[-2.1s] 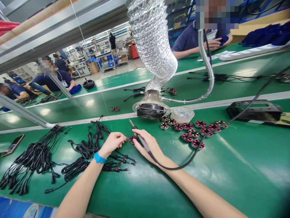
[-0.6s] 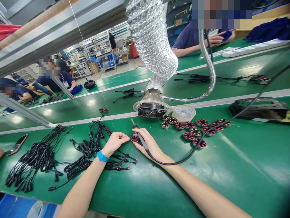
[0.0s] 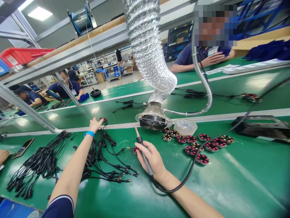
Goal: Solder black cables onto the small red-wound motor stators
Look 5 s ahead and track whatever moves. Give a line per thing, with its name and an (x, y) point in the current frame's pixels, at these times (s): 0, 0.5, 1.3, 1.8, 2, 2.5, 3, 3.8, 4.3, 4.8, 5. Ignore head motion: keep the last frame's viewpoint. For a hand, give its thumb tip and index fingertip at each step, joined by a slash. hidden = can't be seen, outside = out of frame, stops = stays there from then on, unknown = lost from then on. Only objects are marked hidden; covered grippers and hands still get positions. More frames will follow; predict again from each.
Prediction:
soldering iron: (145, 157) (146, 154) (152, 153) (146, 148) (145, 148) (145, 148) (144, 150) (141, 154) stops
red-wound motor stator: (135, 150) (135, 150) (135, 150) (135, 150) (135, 150) (137, 151) (132, 136) stops
red-wound motor stator: (105, 121) (104, 124) hidden hidden hidden hidden (139, 147) (135, 151) (135, 154) stops
red-wound motor stator: (101, 120) (101, 124) hidden hidden hidden hidden hidden (142, 136) stops
thin solder wire: hidden hidden hidden (120, 118) (111, 116) (118, 123) (108, 125) (110, 129) (110, 124) (107, 120) (107, 120)
left hand: (103, 119)/(96, 118) (104, 119)/(101, 120) (121, 127)/(122, 124) (126, 141)/(127, 145) (115, 134)/(118, 138) (137, 155)/(135, 152) (124, 148)/(128, 152) (137, 154)/(131, 155) (132, 153)/(130, 157) (132, 150)/(129, 156) (135, 157)/(133, 159)
right hand: (139, 150)/(135, 143) (144, 150)/(137, 143) (148, 146)/(143, 138) (144, 145)/(137, 138) (142, 146)/(136, 138) (142, 146)/(137, 139) (142, 148)/(135, 141) (138, 157)/(132, 144) stops

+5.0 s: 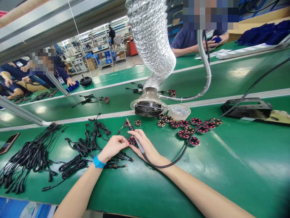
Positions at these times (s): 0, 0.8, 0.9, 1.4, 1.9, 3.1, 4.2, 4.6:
soldering iron: (138, 142) (141, 142) (141, 142) (141, 143) (140, 143) (139, 144) (152, 136) (154, 138)
thin solder wire: (101, 109) (113, 119) (111, 118) (109, 111) (105, 113) (110, 114) (105, 115) (108, 118)
left hand: (131, 144)/(129, 146) (131, 151)/(130, 153) (129, 146)/(129, 146) (130, 145)/(131, 145) (129, 145)/(127, 147) (130, 144)/(128, 146) (125, 136)/(124, 139) (127, 139)/(125, 141)
right hand: (131, 144)/(128, 133) (135, 142)/(131, 131) (134, 143)/(131, 131) (133, 140)/(130, 133) (130, 142)/(128, 133) (132, 141)/(127, 133) (141, 130)/(138, 128) (141, 134)/(138, 137)

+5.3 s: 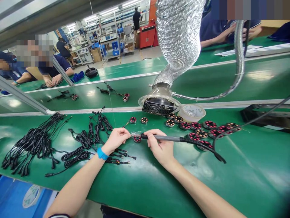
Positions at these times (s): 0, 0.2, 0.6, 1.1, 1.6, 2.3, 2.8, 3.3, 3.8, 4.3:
soldering iron: (163, 138) (166, 136) (165, 137) (144, 139) (140, 140) (138, 143) (164, 138) (163, 140) (164, 140) (165, 140)
right hand: (149, 133)/(145, 136) (151, 131)/(147, 134) (150, 131)/(147, 134) (138, 134)/(133, 128) (136, 135)/(130, 128) (136, 140)/(127, 131) (149, 132)/(146, 134) (147, 135)/(144, 139) (149, 134)/(145, 138) (151, 133)/(147, 136)

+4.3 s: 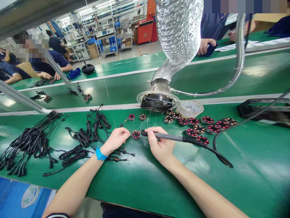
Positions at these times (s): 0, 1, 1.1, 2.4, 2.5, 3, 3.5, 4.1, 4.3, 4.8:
soldering iron: (164, 136) (138, 140) (139, 140) (140, 142) (141, 140) (142, 137) (166, 138) (159, 143) (163, 142) (152, 138)
right hand: (149, 130)/(145, 133) (135, 135)/(126, 128) (135, 136)/(128, 128) (136, 139)/(129, 131) (136, 139)/(130, 130) (137, 138)/(133, 128) (151, 131)/(147, 136) (146, 136)/(143, 141) (148, 135)/(144, 139) (144, 130)/(140, 128)

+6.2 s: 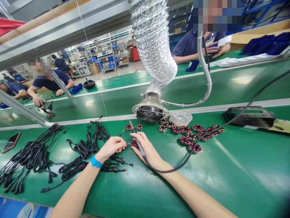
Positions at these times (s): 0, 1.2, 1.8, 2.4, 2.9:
soldering iron: (139, 145) (136, 149) (152, 143) (155, 142) (148, 144)
red-wound motor stator: (129, 127) (129, 127) (129, 127) (129, 127) (122, 104)
red-wound motor stator: (135, 144) (129, 144) (131, 143) (129, 135) (122, 106)
bundled black cable: (101, 131) (99, 133) (99, 133) (98, 131) (109, 124)
thin solder wire: (107, 118) (106, 120) (117, 115) (115, 107) (115, 107)
left hand: (128, 143)/(126, 147) (130, 141)/(128, 145) (137, 148)/(132, 139) (130, 141)/(133, 132) (124, 108)/(123, 103)
right hand: (134, 146)/(131, 135) (133, 145)/(127, 139) (146, 137)/(144, 130) (148, 135)/(147, 129) (143, 138)/(140, 133)

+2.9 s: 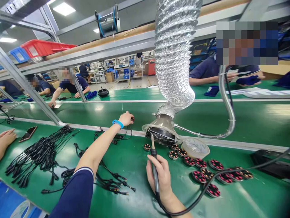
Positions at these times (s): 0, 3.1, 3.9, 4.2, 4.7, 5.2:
soldering iron: (155, 170) (150, 170) (149, 168) (156, 175) (217, 195) (196, 207)
red-wound motor stator: (132, 118) (126, 124) stops
bundled black cable: (116, 136) (88, 116) stops
bundled black cable: hidden (111, 154) (102, 153) (99, 152) (98, 150) (99, 150)
thin solder wire: (122, 107) (122, 107) (122, 107) (122, 107) (122, 107) (127, 124)
left hand: (133, 123)/(133, 118) (100, 149)/(112, 147) unknown
right hand: (150, 162)/(148, 155) (148, 164)/(141, 155) (144, 163)/(141, 155) (153, 166)/(149, 160) (202, 176)/(198, 168) (183, 186)/(176, 176)

